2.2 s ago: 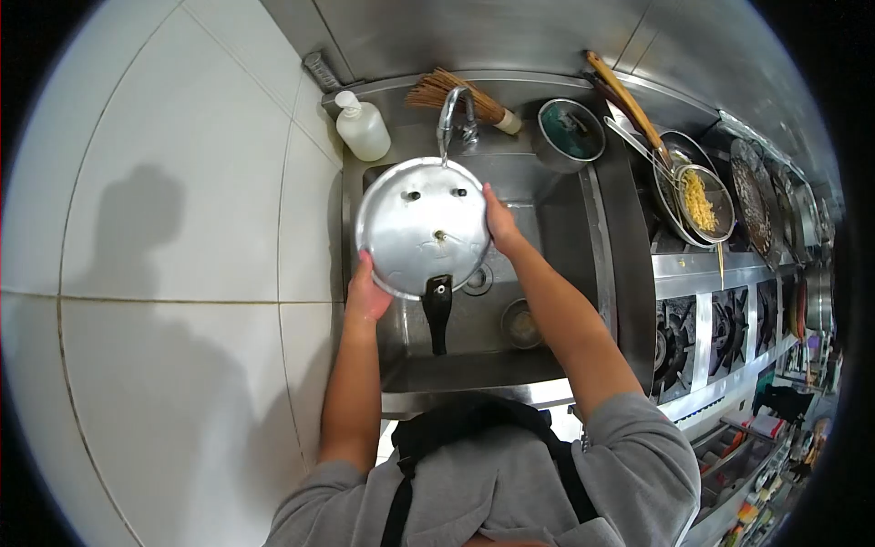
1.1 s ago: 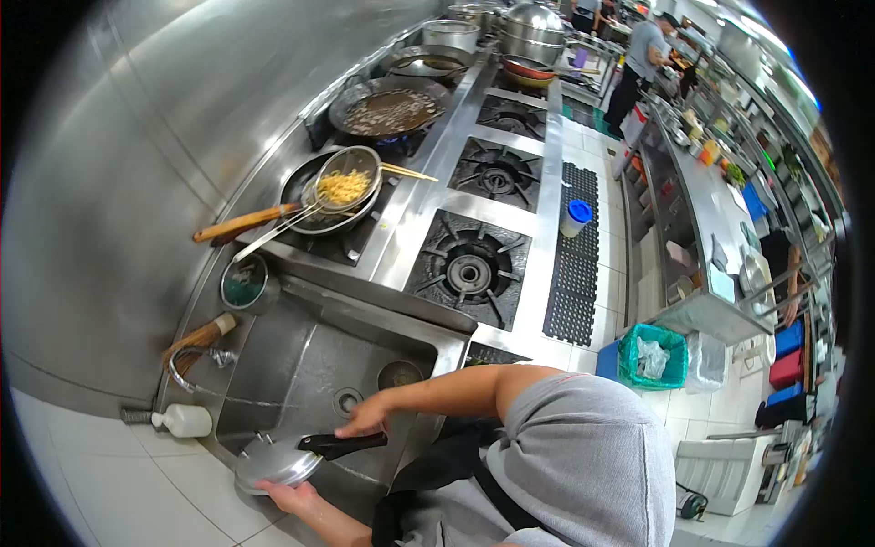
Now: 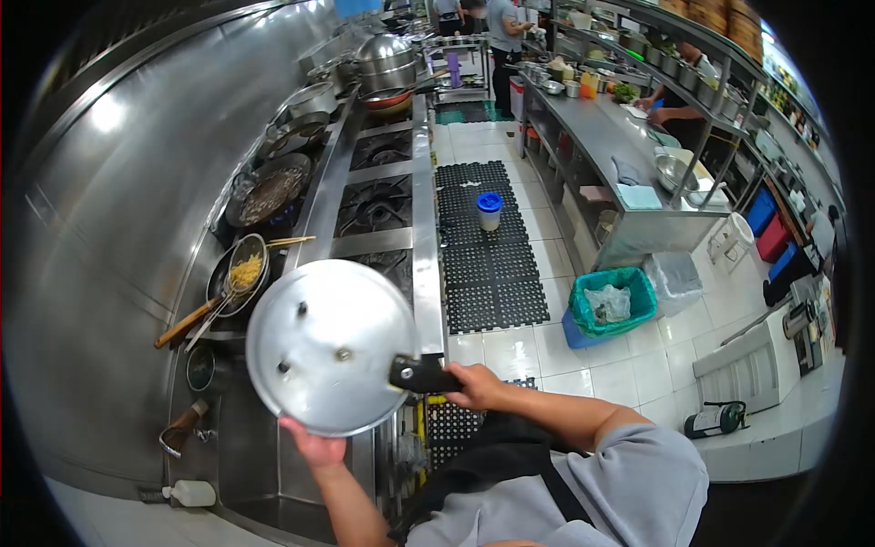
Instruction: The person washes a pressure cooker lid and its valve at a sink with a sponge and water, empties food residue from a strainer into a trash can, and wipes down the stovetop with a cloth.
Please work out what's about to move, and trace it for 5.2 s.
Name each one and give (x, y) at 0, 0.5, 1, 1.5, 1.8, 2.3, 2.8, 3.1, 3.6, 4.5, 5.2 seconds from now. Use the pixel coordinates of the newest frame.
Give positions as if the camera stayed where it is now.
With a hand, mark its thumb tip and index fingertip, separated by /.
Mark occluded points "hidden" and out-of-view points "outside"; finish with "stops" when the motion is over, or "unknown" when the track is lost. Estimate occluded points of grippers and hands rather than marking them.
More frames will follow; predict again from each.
silver pressure cooker lid with black handle: (332, 347) (533, 253) (527, 226) (495, 204) (491, 198) (490, 183) (497, 199) (496, 207) (500, 300) (506, 523) (547, 531)
small metal and black pressure valve: hidden hidden hidden hidden hidden (574, 166) (569, 170) (526, 138) (467, 177) (279, 425) (221, 438)
left hand: (278, 422)/(297, 382) (507, 244)/(520, 242) (514, 221)/(521, 225) (488, 205)/(493, 214) (487, 197)/(490, 206) (490, 183)/(490, 185) (499, 195)/(500, 197) (500, 206)/(502, 211) (521, 311)/(528, 329) (525, 518)/(543, 516) (549, 533)/(565, 527)
right hand: (444, 395)/(443, 374) (572, 329)/(580, 324) (589, 309)/(592, 296) (619, 330)/(625, 331) (591, 267)/(594, 269) (570, 174)/(574, 176) (566, 172)/(569, 175) (529, 142)/(525, 142) (468, 175)/(459, 182) (273, 420)/(276, 430) (210, 432)/(219, 438)

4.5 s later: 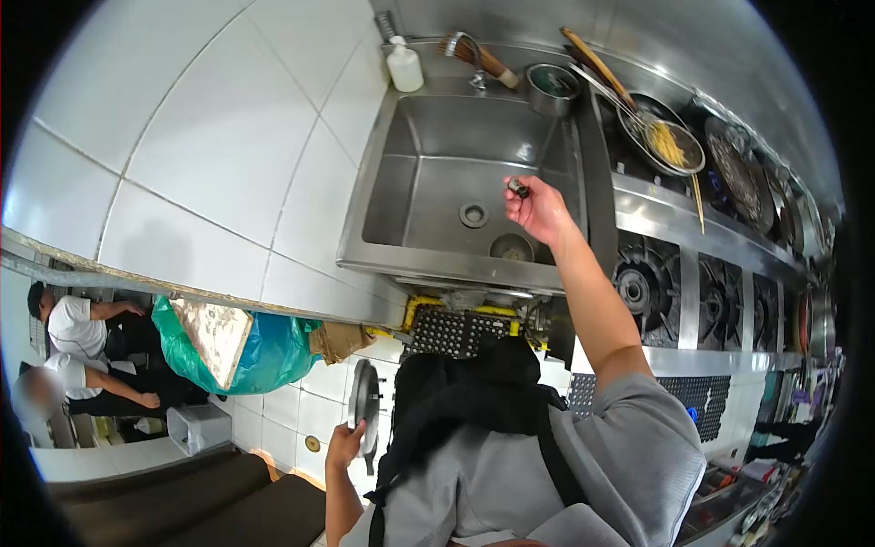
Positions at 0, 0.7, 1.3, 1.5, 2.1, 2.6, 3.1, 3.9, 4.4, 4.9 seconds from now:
silver pressure cooker lid with black handle: (365, 403) (343, 428) (351, 401) (345, 401) (350, 398) (352, 398) (358, 395) (360, 398) (353, 408) (331, 405)
small metal and black pressure valve: (518, 189) (479, 103) (446, 78) (438, 76) (444, 95) (447, 83) hidden hidden hidden hidden
left hand: (365, 423)/(362, 439) (341, 430)/(341, 444) (347, 413)/(346, 426) (341, 411)/(341, 422) (346, 409)/(348, 419) (351, 410)/(351, 424) (357, 411)/(363, 421) (361, 414)/(366, 423) (351, 419)/(355, 425) (327, 419)/(332, 428)
right hand: (521, 179)/(510, 182) (483, 91)/(478, 101) (440, 65)/(441, 78) (438, 68)/(434, 75) (446, 93)/(438, 91) (454, 78)/(444, 73) (465, 139)/(462, 138) (484, 100)/(481, 85) (488, 194)/(484, 194) (486, 207)/(482, 203)

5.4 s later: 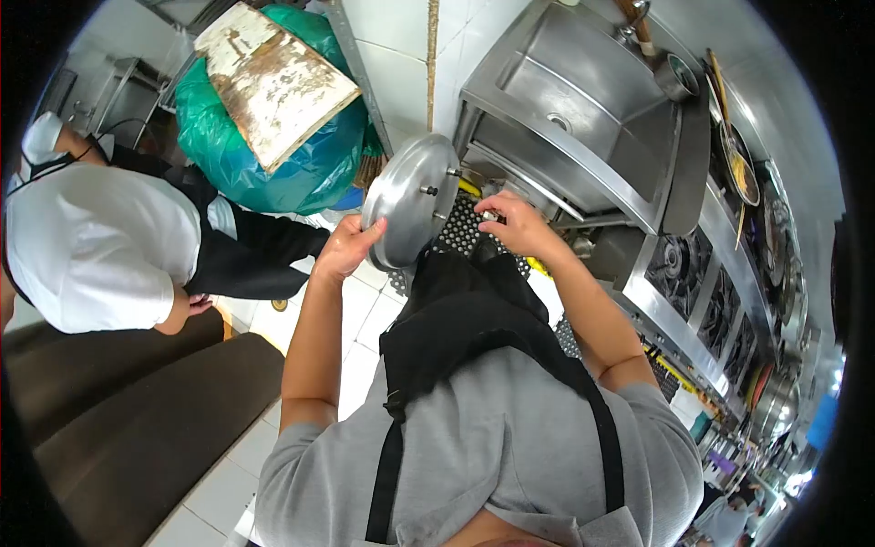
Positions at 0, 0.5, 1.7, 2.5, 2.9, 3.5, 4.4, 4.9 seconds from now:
silver pressure cooker lid with black handle: (412, 201) (523, 206) (678, 472) (681, 461) (668, 480) (683, 490) (660, 500) (652, 503)
small metal and black pressure valve: (489, 216) (531, 230) (662, 465) (656, 459) (644, 480) (669, 493) (651, 510) (645, 513)
left hand: (386, 218)/(392, 229) (475, 217)/(467, 231) (687, 426)/(677, 434) (699, 421)/(682, 428) (685, 416)/(673, 411) (683, 418)/(680, 411) (675, 440)/(676, 434) (674, 440)/(674, 435)
right hand: (482, 231)/(482, 217) (520, 234)/(536, 223) (610, 481)/(607, 481) (635, 453)/(630, 458) (631, 466)/(627, 468) (658, 481)/(654, 482) (644, 494)/(642, 494) (639, 497)/(635, 498)

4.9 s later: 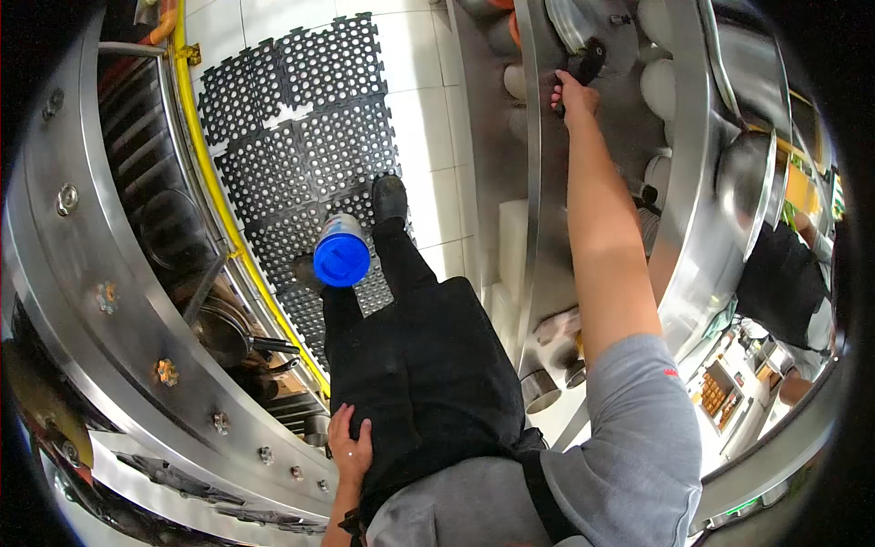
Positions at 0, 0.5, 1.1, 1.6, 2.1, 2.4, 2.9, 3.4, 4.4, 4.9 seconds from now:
silver pressure cooker lid with black handle: (585, 21) (625, 51) hidden hidden hidden hidden hidden hidden hidden hidden
fine mesh strainer with metal handle: outside outside outside outside outside outside outside (241, 543) outside (447, 522)
left hand: (366, 424)/(352, 409) (343, 432)/(330, 415) (378, 448)/(367, 427) (370, 487)/(363, 477) (360, 525)/(364, 516) outside outside outside outside (440, 541)/(438, 538)
right hand: (558, 72)/(563, 83) (466, 352)/(473, 325) (485, 452)/(484, 450) (487, 373)/(494, 370) (444, 373)/(452, 367) (399, 453)/(401, 445) (418, 454)/(422, 450) (402, 471)/(406, 466) outside (438, 541)/(429, 538)

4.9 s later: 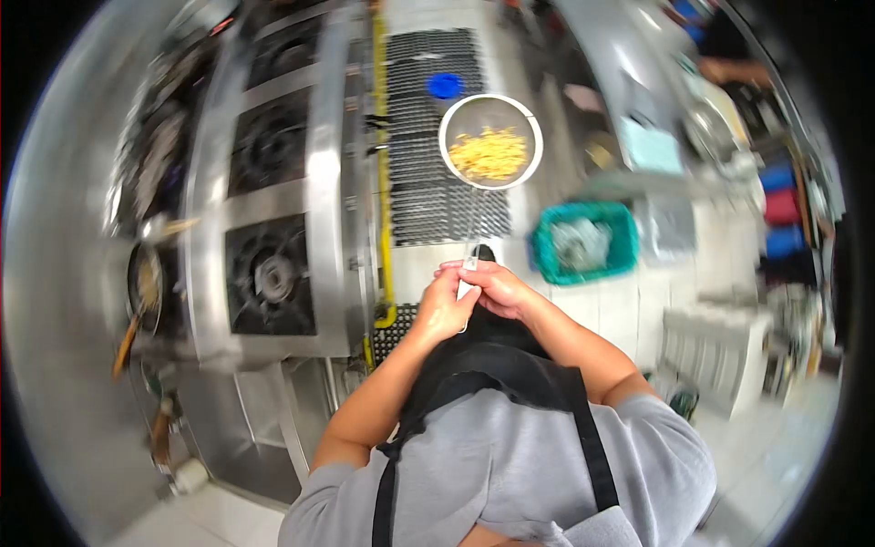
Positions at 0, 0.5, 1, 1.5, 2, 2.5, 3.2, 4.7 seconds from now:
fine mesh strainer with metal handle: (489, 141) (616, 229) (627, 220) (700, 225) (663, 224) (698, 240) (383, 208) (144, 277)
left hand: (470, 287)/(467, 276) (385, 380)/(384, 384) (450, 413)/(448, 418) (453, 418)/(449, 421) (453, 435)/(448, 440) (479, 430)/(473, 434) (476, 437)/(482, 433) (131, 417)/(136, 410)
right hand: (465, 269)/(448, 264) (608, 308)/(606, 309) (638, 294)/(637, 293) (677, 277)/(671, 278) (642, 259)/(656, 257) (666, 292)/(665, 280) (460, 427)/(439, 390) (462, 365)/(466, 363)

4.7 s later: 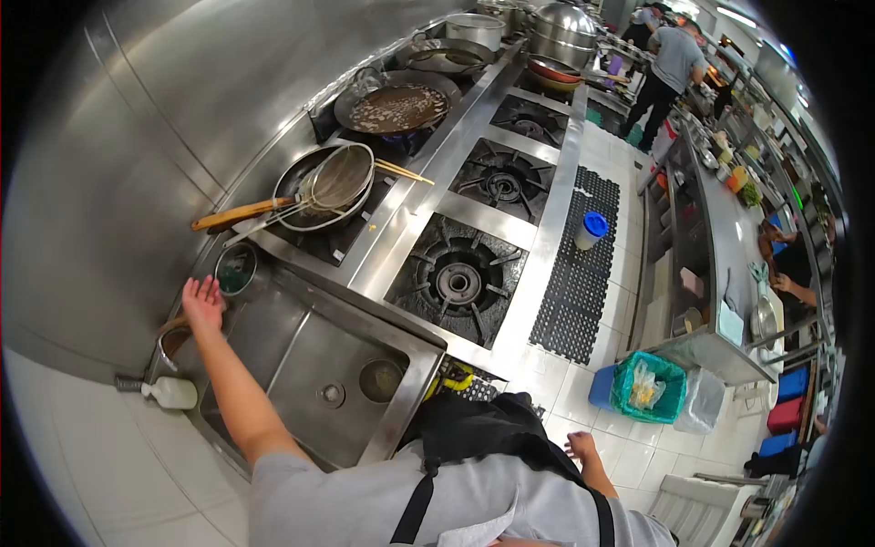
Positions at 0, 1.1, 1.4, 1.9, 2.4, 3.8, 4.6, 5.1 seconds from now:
gray cloth: (733, 296) (733, 296) (733, 296) (733, 296) (735, 292) (607, 162) (560, 168) (405, 174)
pair of wooden chopsticks: (403, 172) (403, 172) (403, 172) (403, 172) (403, 172) (403, 172) (398, 168) (443, 246)
left hand: (192, 278)/(200, 277) (633, 319)/(630, 323) (659, 323)/(654, 326) (669, 302)/(664, 304) (647, 236)/(642, 241) (619, 216)/(608, 219) (410, 177)/(425, 178) (473, 264)/(486, 263)
right hand: (568, 435)/(567, 436) (602, 462)/(595, 467) (642, 423)/(637, 425) (718, 345)/(722, 340) (736, 301)/(739, 294) (615, 139)/(605, 151) (567, 152)/(553, 154) (414, 172)/(401, 163)

